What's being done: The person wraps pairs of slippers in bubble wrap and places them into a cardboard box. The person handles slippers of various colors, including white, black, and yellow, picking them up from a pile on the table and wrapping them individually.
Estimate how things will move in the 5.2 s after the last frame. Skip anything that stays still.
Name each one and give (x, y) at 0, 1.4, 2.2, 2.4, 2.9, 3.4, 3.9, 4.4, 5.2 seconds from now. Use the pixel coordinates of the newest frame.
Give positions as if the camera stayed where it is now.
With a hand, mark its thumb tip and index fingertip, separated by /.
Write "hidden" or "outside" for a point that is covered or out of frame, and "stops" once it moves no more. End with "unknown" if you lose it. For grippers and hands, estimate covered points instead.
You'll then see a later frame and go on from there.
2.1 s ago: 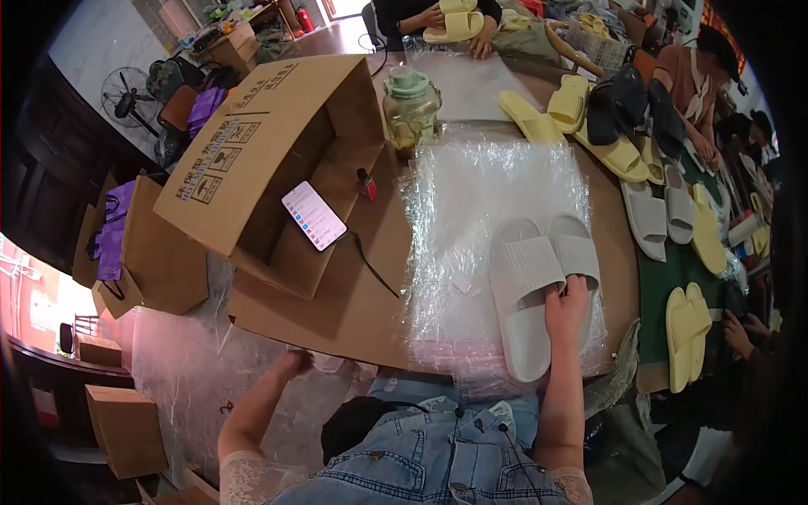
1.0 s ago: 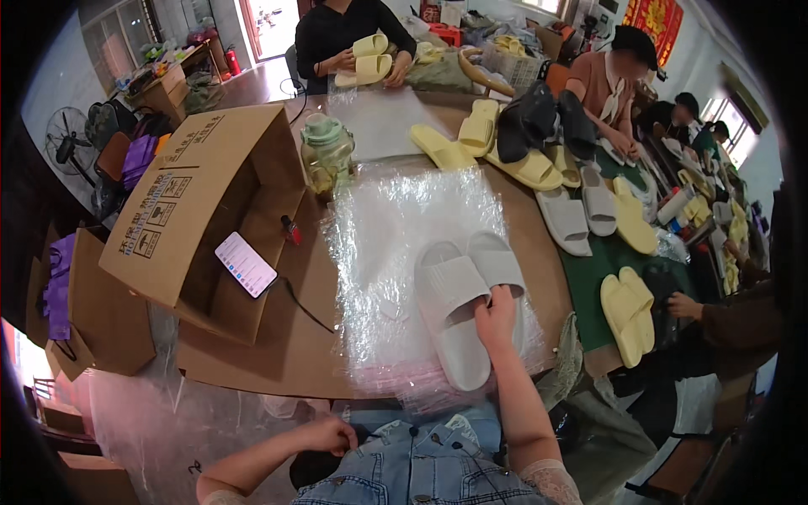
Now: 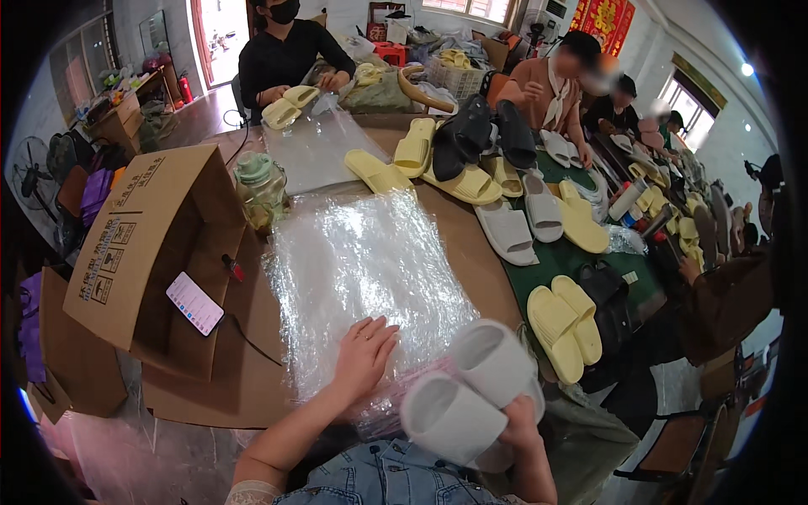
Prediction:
pair of white slippers: (473, 398) (398, 318) (425, 352) (556, 382) (533, 433) hidden hidden hidden hidden
pair of yellow slippers: (564, 326) (564, 326) (564, 326) (564, 326) (564, 326) (563, 320) (553, 347) (461, 396) (396, 317)
clear plastic bag: (372, 303) (380, 310) (419, 343) (551, 383) (533, 431) hidden hidden hidden hidden
left hand: (391, 345)/(396, 327) (364, 332)/(352, 295) (341, 327)/(325, 292) (339, 325)/(330, 294) (335, 324)/(333, 299) (364, 341)/(356, 317) (387, 372)/(390, 342) (383, 340)/(392, 318) (422, 403)/(449, 379)
right hand: (480, 415)/(482, 391) (447, 410)/(446, 405) (434, 362)/(446, 358) (549, 402)/(557, 396) (555, 435)/(557, 437) (563, 321)/(572, 320) (561, 352)/(561, 359) (468, 404)/(473, 387) (398, 338)/(409, 335)

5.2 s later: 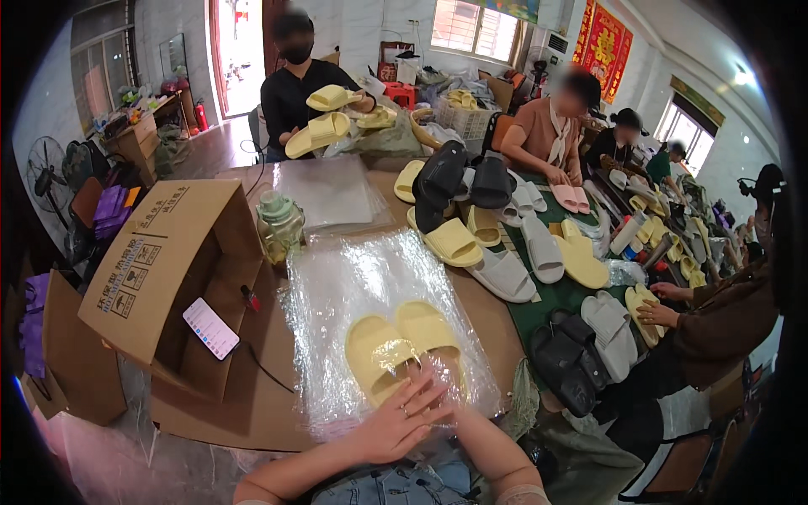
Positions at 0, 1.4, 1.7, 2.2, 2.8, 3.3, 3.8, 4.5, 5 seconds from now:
pair of yellow slippers: (404, 351) (414, 361) (509, 409) (526, 490) (539, 447) stops
pair of black slippers: (568, 360) (568, 360) (568, 360) (568, 360) (565, 353) (540, 357) (533, 391) (450, 413) (399, 351)
clear plastic bag: (389, 335) (410, 359) (518, 411) (525, 491) (540, 449) stops
left hand: (427, 429)/(453, 407) (372, 374)/(364, 341) (367, 369)/(363, 349) (354, 366)/(358, 349) (352, 368)/(356, 352) (386, 394)/(377, 356) (386, 384)/(392, 363) (418, 394)/(424, 368) (434, 432)/(451, 400)
right hand: (406, 371)/(416, 369) (423, 366)/(433, 369) (527, 424)/(528, 420) (543, 486)/(541, 484) (583, 381)/(593, 368) (549, 354)/(560, 356) (540, 400)/(548, 395) (452, 427)/(465, 420) (400, 362)/(412, 356)

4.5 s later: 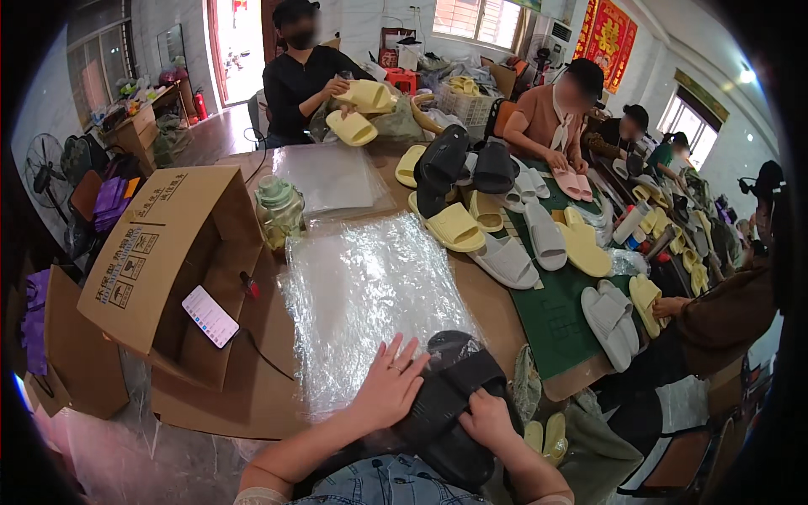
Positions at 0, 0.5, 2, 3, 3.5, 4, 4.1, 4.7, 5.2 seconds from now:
pair of black slippers: (452, 401) (400, 337) (401, 338) (401, 341) (403, 348) (588, 425) (579, 445) (531, 450) hidden
pair of white slippers: (610, 322) (610, 322) (610, 322) (610, 322) (610, 322) (610, 322) (610, 322) (571, 343) (529, 358)
clear plastic bag: (381, 322) (388, 324) (388, 326) (389, 329) (395, 337) (588, 425) (580, 443) (531, 450) hidden
left hand: (420, 381)/(426, 355) (436, 421)/(453, 388) (365, 340)/(363, 315) (355, 338)/(358, 315) (354, 339)/(351, 314) (345, 339)/(344, 321) (344, 337)/(345, 320) (352, 338)/(348, 322) (395, 396)/(395, 358)
right hand: (454, 415)/(467, 408) (402, 349)/(414, 343) (403, 350)/(419, 333) (409, 354)/(427, 345) (406, 352)/(417, 346) (572, 440)/(578, 434) (569, 457)/(575, 457) (583, 371)/(593, 356) (552, 367)/(559, 372)

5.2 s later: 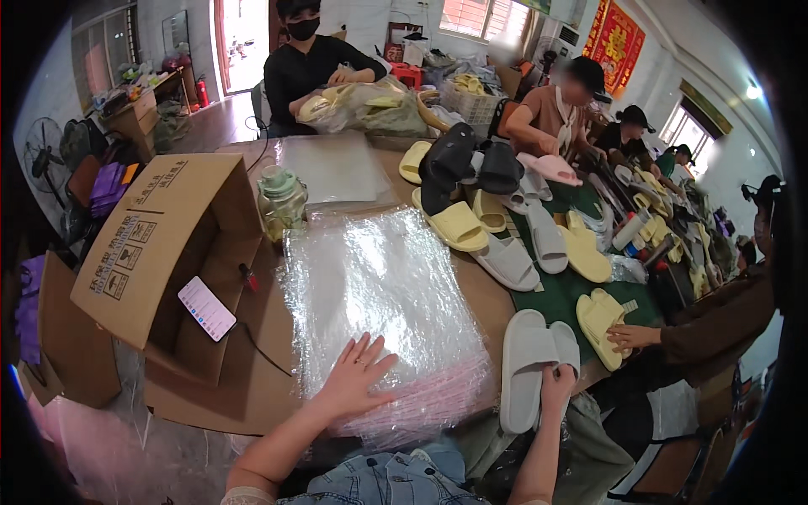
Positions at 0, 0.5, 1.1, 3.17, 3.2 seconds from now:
pair of white slippers: (537, 364) (442, 342) (428, 418) (399, 333) (396, 336)
smartphone with lit screen: (207, 308) (207, 308) (207, 308) (207, 291) (207, 290)
left hand: (393, 394)/(394, 356) (387, 385)/(391, 360) (376, 341)/(384, 329) (236, 315)/(186, 301) (236, 314)/(184, 302)
right hand: (549, 369)/(555, 375) (469, 347)/(472, 328) (460, 419)/(453, 398) (407, 374)/(414, 347) (412, 384)/(415, 358)

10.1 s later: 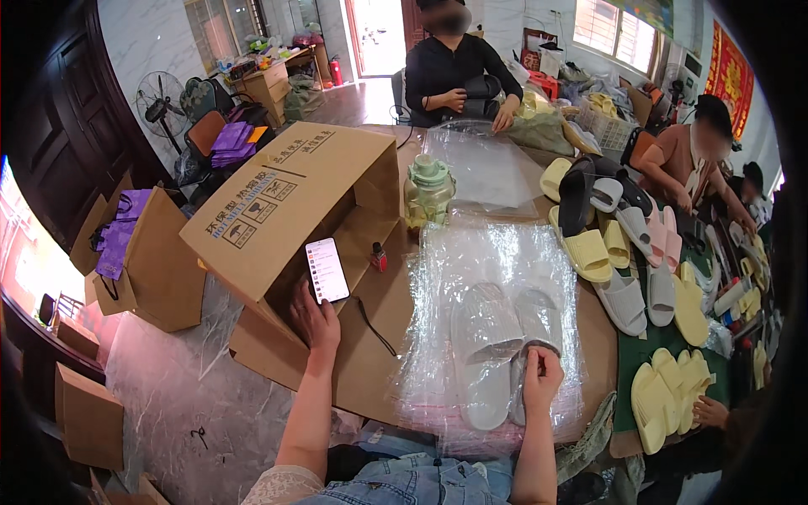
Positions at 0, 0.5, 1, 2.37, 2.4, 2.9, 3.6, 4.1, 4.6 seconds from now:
left hand: (324, 300)/(305, 281) (322, 303)/(302, 283) (324, 303)/(305, 282) (324, 299)/(321, 281) (324, 299)/(322, 282) (324, 297)/(313, 273) (324, 303)/(307, 281) stops
right hand: (532, 354)/(531, 352) (532, 353)/(531, 352) (532, 353)/(531, 352) (533, 354)/(531, 353) (533, 354)/(531, 353) (534, 354)/(532, 353) (482, 344)/(479, 334) (344, 282)/(336, 266) (341, 280)/(337, 265)

